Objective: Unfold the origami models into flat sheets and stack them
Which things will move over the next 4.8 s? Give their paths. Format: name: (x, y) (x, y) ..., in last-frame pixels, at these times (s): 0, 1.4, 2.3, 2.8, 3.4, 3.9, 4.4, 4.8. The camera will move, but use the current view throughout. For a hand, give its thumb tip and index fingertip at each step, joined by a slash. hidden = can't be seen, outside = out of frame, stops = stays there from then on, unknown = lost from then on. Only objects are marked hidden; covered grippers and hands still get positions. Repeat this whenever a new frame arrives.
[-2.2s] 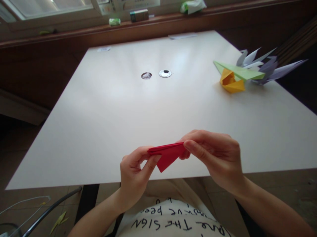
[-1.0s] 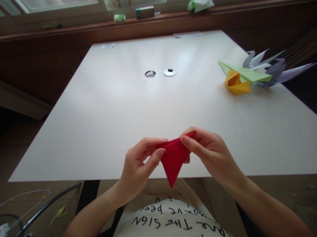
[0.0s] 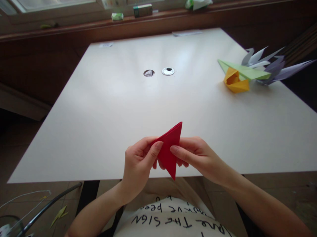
red origami model: (170, 149) (162, 137) (172, 144) (177, 139) (177, 144) (170, 144) (175, 148) (182, 154)
left hand: (161, 143)/(166, 141) (151, 134)/(154, 134) (161, 141)/(168, 133) (158, 145)/(163, 130) (163, 148)/(160, 142) (166, 149)/(162, 139) (171, 154)/(172, 142) (168, 155)/(185, 141)
right hand: (171, 149)/(169, 162) (165, 165)/(173, 182) (172, 147)/(168, 161) (179, 143)/(169, 142) (177, 147)/(183, 163) (181, 146)/(184, 132) (190, 151)/(190, 140) (188, 137)/(181, 125)

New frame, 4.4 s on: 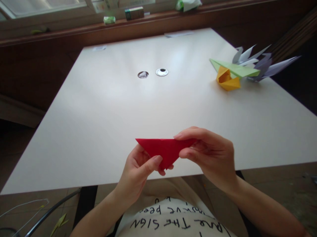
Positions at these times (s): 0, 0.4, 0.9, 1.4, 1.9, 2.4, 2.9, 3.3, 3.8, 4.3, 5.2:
red origami model: (165, 149) (172, 155) (152, 145) (153, 143) (153, 149) (152, 155) (152, 155) (152, 156) (151, 159) (154, 156) (158, 151)
left hand: (162, 156)/(162, 144) (156, 157)/(175, 142) (149, 142)/(159, 130) (152, 143)/(161, 129) (144, 140)/(159, 133) (143, 144)/(158, 141) (142, 142)/(157, 139) (140, 147)/(157, 144) (139, 142)/(156, 144) (145, 140)/(159, 133) (152, 143)/(163, 140)
right hand: (177, 152)/(178, 141) (177, 138)/(169, 127) (168, 147)/(170, 143) (168, 144)/(170, 141) (163, 144)/(165, 145) (165, 148)/(164, 151) (166, 152)/(166, 156) (169, 155)/(168, 160) (168, 156)/(168, 161) (169, 153)/(172, 161) (172, 149)/(181, 148)

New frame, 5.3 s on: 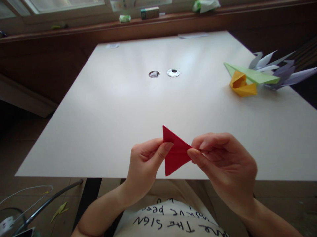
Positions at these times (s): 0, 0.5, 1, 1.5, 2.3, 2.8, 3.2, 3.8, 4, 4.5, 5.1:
red origami model: (175, 151) (179, 141) (183, 136) (178, 151) (181, 147) (184, 156) (177, 149) (177, 157) (179, 157) (181, 153) (177, 143)
left hand: (170, 143)/(180, 141) (177, 149)/(186, 146) (178, 155)/(185, 165) (173, 154)/(180, 131) (171, 158)/(181, 135) (185, 162)/(186, 140) (181, 154)/(185, 152) (179, 159)/(187, 155) (186, 164)/(189, 158) (186, 158)/(188, 163) (181, 155)/(177, 176)
right hand: (190, 150)/(204, 150) (195, 141)/(206, 142) (196, 135)/(207, 136) (181, 141)/(184, 141) (190, 149)/(186, 141) (195, 155)/(188, 152) (195, 148)/(187, 137) (188, 157)/(175, 156) (189, 154)/(182, 156) (182, 142)/(185, 156) (183, 148)/(193, 166)

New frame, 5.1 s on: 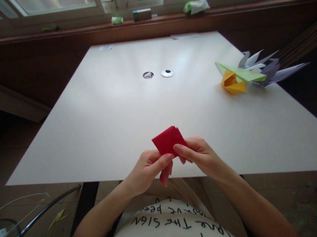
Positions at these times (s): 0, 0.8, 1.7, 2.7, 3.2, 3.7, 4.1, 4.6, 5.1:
red origami model: (169, 142) (169, 149) (169, 149) (168, 163) (173, 158) (169, 168) (167, 169) (170, 166) (169, 165)
left hand: (172, 153)/(170, 174) (163, 152)/(167, 144) (168, 159)/(178, 145) (165, 151)/(165, 149) (164, 154)/(165, 135) (168, 189)/(170, 179) (167, 190)/(165, 183) (170, 190)/(164, 185) (152, 165)/(153, 162)
right hand: (174, 147)/(184, 164) (177, 149)/(181, 164) (176, 154)/(171, 155) (180, 179)/(175, 184) (185, 169)/(179, 172) (181, 177)/(174, 177) (178, 175)/(173, 177) (185, 177)/(180, 178) (191, 161)/(188, 160)

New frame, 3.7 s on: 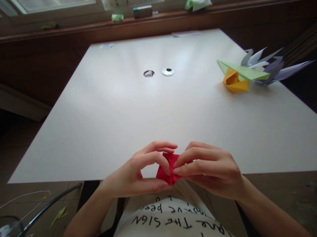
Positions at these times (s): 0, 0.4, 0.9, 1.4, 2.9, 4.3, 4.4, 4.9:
red origami model: (170, 168) (169, 169) (171, 166) (171, 164) (170, 163) (173, 162) (173, 160) (173, 154)
left hand: (169, 189)/(172, 179) (168, 190)/(166, 183) (172, 191)/(165, 185) (153, 165)/(154, 162) (162, 173)/(158, 176) (170, 173)/(168, 172) (169, 172)/(168, 169) (164, 162)/(163, 166)
right hand: (182, 177)/(176, 177) (180, 175)/(174, 177) (187, 177)/(182, 178) (193, 161)/(191, 160) (192, 161)/(184, 152) (182, 174)/(184, 181) (180, 174)/(182, 179) (183, 164)/(179, 165)

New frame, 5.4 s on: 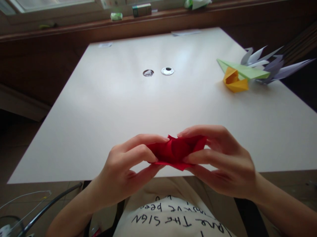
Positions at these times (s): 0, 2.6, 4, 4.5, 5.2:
red origami model: (177, 151) (176, 195) (177, 197) (169, 156) (166, 145)
left hand: (160, 165)/(163, 165) (183, 203)/(189, 172) (183, 207)/(187, 175) (180, 176)/(171, 147) (165, 152)/(164, 153)
right hand: (189, 162)/(186, 166) (205, 203)/(195, 200) (200, 201)/(195, 201) (177, 164)/(181, 156) (171, 148)/(172, 152)

